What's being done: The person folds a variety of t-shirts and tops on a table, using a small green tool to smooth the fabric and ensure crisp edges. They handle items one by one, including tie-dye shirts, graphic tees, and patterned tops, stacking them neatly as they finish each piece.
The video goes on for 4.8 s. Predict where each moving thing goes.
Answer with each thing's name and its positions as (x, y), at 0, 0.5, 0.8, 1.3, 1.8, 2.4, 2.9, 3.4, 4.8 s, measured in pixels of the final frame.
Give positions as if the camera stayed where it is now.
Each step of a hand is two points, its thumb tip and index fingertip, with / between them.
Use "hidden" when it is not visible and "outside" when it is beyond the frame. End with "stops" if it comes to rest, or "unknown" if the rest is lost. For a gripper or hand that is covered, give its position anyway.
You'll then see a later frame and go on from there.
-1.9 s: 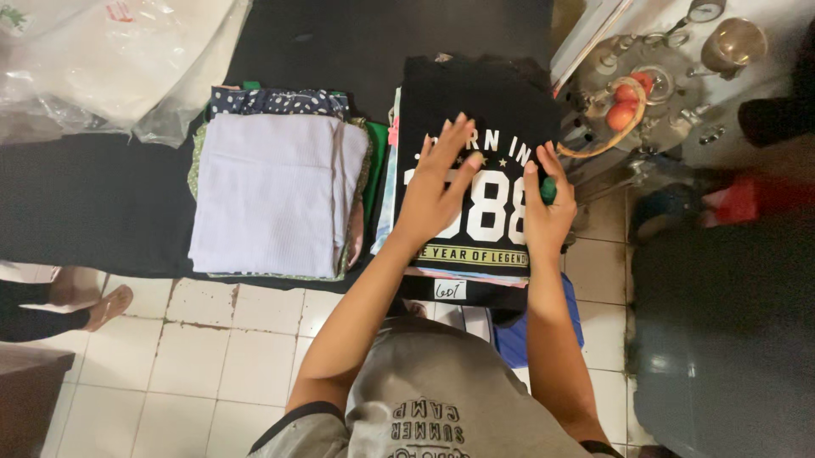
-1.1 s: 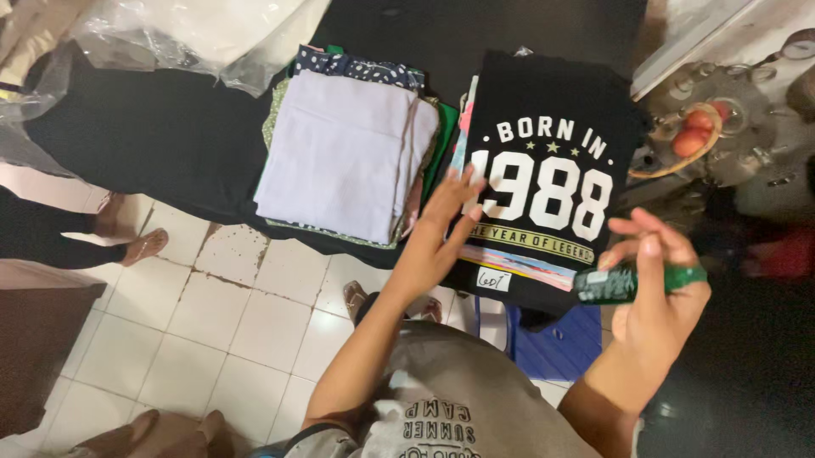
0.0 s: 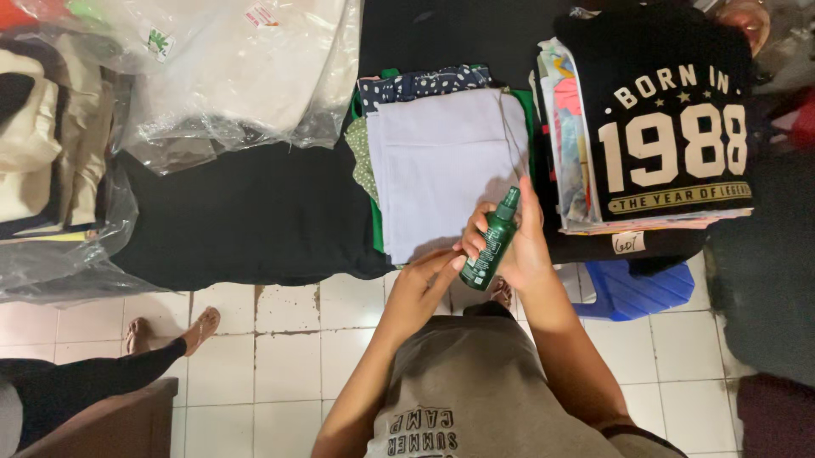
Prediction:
small green spray bottle: (490, 239) (484, 227) (481, 199) (513, 148) (541, 236) (540, 244) (526, 205) (513, 208) (517, 227)
bundle of folded clothes with white ribbed top: (448, 172) (448, 172) (448, 172) (448, 172) (448, 172) (441, 160) (427, 152) (435, 152) (447, 152)
left hand: (458, 264)/(462, 257) (355, 227)/(371, 223) (378, 234)/(393, 233) (391, 243)/(403, 238) (493, 261)/(493, 213) (436, 189)/(442, 197) (383, 169)/(407, 156) (400, 170)/(424, 160) (425, 185)/(424, 164)
right hand: (533, 182)/(487, 230) (457, 220)/(493, 225) (435, 193)/(466, 189) (486, 135)/(508, 143) (557, 199)/(529, 223) (563, 202)/(534, 229) (518, 178)/(508, 200) (498, 192)/(500, 201) (529, 198)/(508, 224)

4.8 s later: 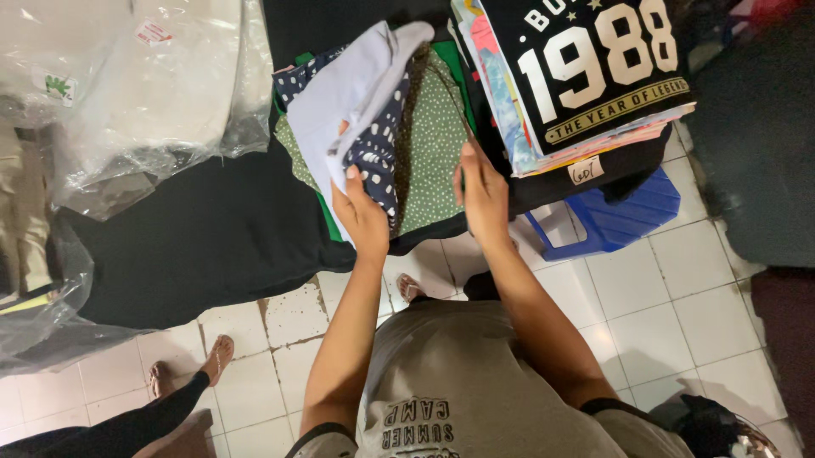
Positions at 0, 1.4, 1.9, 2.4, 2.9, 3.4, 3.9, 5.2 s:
small green spray bottle: (465, 184) (495, 175) (507, 212) (455, 177) (462, 183) (471, 140) (375, 93) (261, 161)
bundle of folded clothes with white ribbed top: (354, 127) (368, 141) (378, 145) (352, 139) (350, 133) (386, 149) stops
left hand: (355, 167)/(352, 146) (433, 183)/(424, 146) (460, 194)/(450, 151) (361, 170)/(345, 135) (364, 164)/(355, 132) (470, 213)/(462, 173) (453, 216)/(439, 172) (335, 267)/(344, 261)
right hand: (467, 151)/(457, 184) (481, 151)/(483, 161) (517, 160)/(499, 193) (444, 150)/(440, 181) (454, 158)/(444, 179) (447, 145)/(462, 126) (414, 122)/(411, 84) (282, 148)/(236, 139)

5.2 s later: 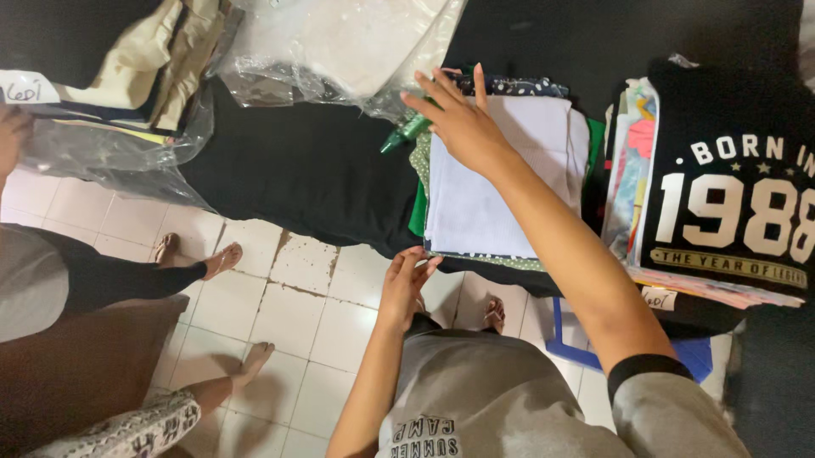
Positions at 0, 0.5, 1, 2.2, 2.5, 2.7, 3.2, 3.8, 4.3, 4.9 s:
bundle of folded clothes with white ribbed top: (503, 176) (503, 176) (505, 184) (621, 130) outside outside (787, 170) (797, 143) (770, 145) (803, 179)
left hand: (413, 252)/(421, 251) (419, 241)/(425, 249) (443, 219)/(439, 224) (590, 151)/(574, 103) (795, 90)/(790, 21) (754, 180)/(727, 122) (694, 206)/(674, 167) (753, 149)/(668, 103) (720, 82)/(657, 69) (766, 119)/(759, 69)
right hand: (439, 129)/(410, 102) (566, 241)/(590, 242) (580, 251)/(589, 246) (755, 178)/(741, 148) outside outside outside outside outside outside

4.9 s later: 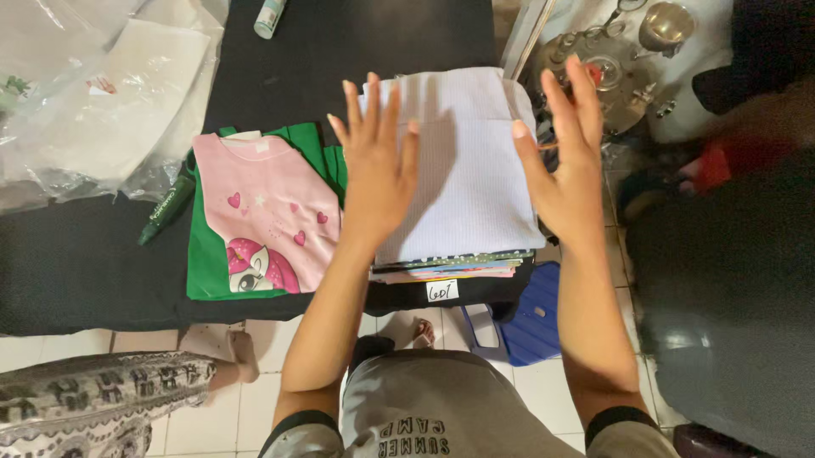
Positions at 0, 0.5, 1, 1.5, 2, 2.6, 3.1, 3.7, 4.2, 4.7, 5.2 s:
pink unicorn shirt: (267, 210) (267, 210) (262, 216) (257, 227) (250, 240) (264, 243) (257, 259) (254, 225) (362, 85) (411, 164) (409, 175)
left hand: (410, 136)/(389, 98) (442, 177)/(423, 128) (274, 276)/(252, 262) (243, 309)/(234, 304) (228, 305)/(232, 310) (238, 295)/(240, 288) (217, 299)/(226, 279) (163, 225)/(178, 203) (248, 112)/(263, 86) (336, 203)/(338, 177) (350, 243)/(337, 212)
right hand: (522, 137)/(550, 91) (473, 178)/(487, 136) (335, 296)/(327, 271) (350, 277)/(356, 258) (340, 282)/(355, 276) (345, 275)/(349, 266) (336, 288)/(335, 263) (344, 206)/(339, 179) (474, 100)/(473, 43) (507, 205)/(508, 178) (495, 231)/(494, 211)

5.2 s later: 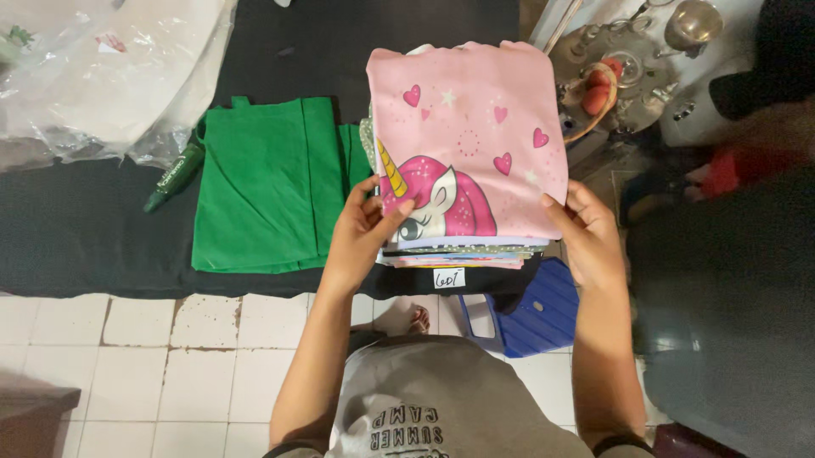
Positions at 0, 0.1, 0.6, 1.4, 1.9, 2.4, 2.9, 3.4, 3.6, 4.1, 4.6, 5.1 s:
small green spray bottle: (176, 176) (176, 176) (176, 176) (176, 176) (176, 176) (129, 232) (107, 280) (209, 274) (254, 266) (269, 218) (289, 151) (347, 244)
pink unicorn shirt: (467, 142) (469, 142) (436, 148) (236, 117) (262, 210) (244, 209) stops
left hand: (403, 212)/(387, 182) (409, 216)/(389, 182) (345, 217)/(351, 177) (133, 173)/(143, 138) (235, 294)/(229, 274) (143, 301)/(125, 283) (169, 295)/(159, 275) (207, 286)/(203, 267) (202, 291)/(195, 271) (194, 295)/(188, 274) (181, 309)/(176, 290) (201, 294)/(198, 275)
right hand: (546, 203)/(544, 183) (544, 205)/(543, 184) (531, 172)/(528, 133) (355, 122)/(347, 100) (354, 261)/(364, 245) (177, 223)/(148, 205) (158, 273)/(152, 251) (255, 229)/(238, 264) (280, 223)/(278, 260) (257, 221)/(287, 212) (271, 141)/(293, 137) (337, 235)/(355, 233)

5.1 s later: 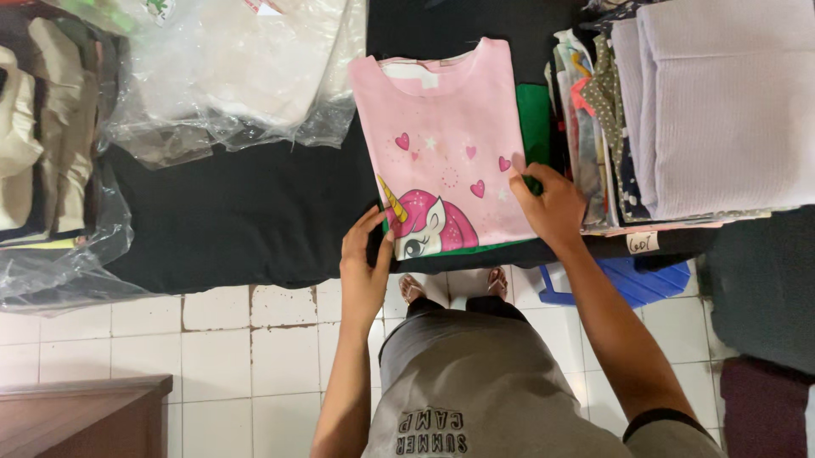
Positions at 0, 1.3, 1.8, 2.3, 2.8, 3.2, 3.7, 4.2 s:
small green spray bottle: (535, 186) (364, 200) (312, 145) stops
bundle of folded clothes with white ribbed top: (719, 108) (719, 108) (719, 108) (719, 108) (719, 85) (722, 80) (730, 76) (715, 78)
left hand: (390, 235)/(384, 215) (363, 250)/(319, 229) (444, 238)/(425, 203) (571, 225)/(577, 214) (578, 217)/(575, 200) (584, 211)/(584, 188) (573, 148)/(584, 139) (663, 109)/(601, 97)
right hand: (510, 177)/(522, 176) (355, 219)/(334, 186) (495, 194)/(488, 163) (765, 208)/(792, 190) (730, 195)/outside (743, 172)/outside outside/(781, 130) (801, 110)/(767, 109)

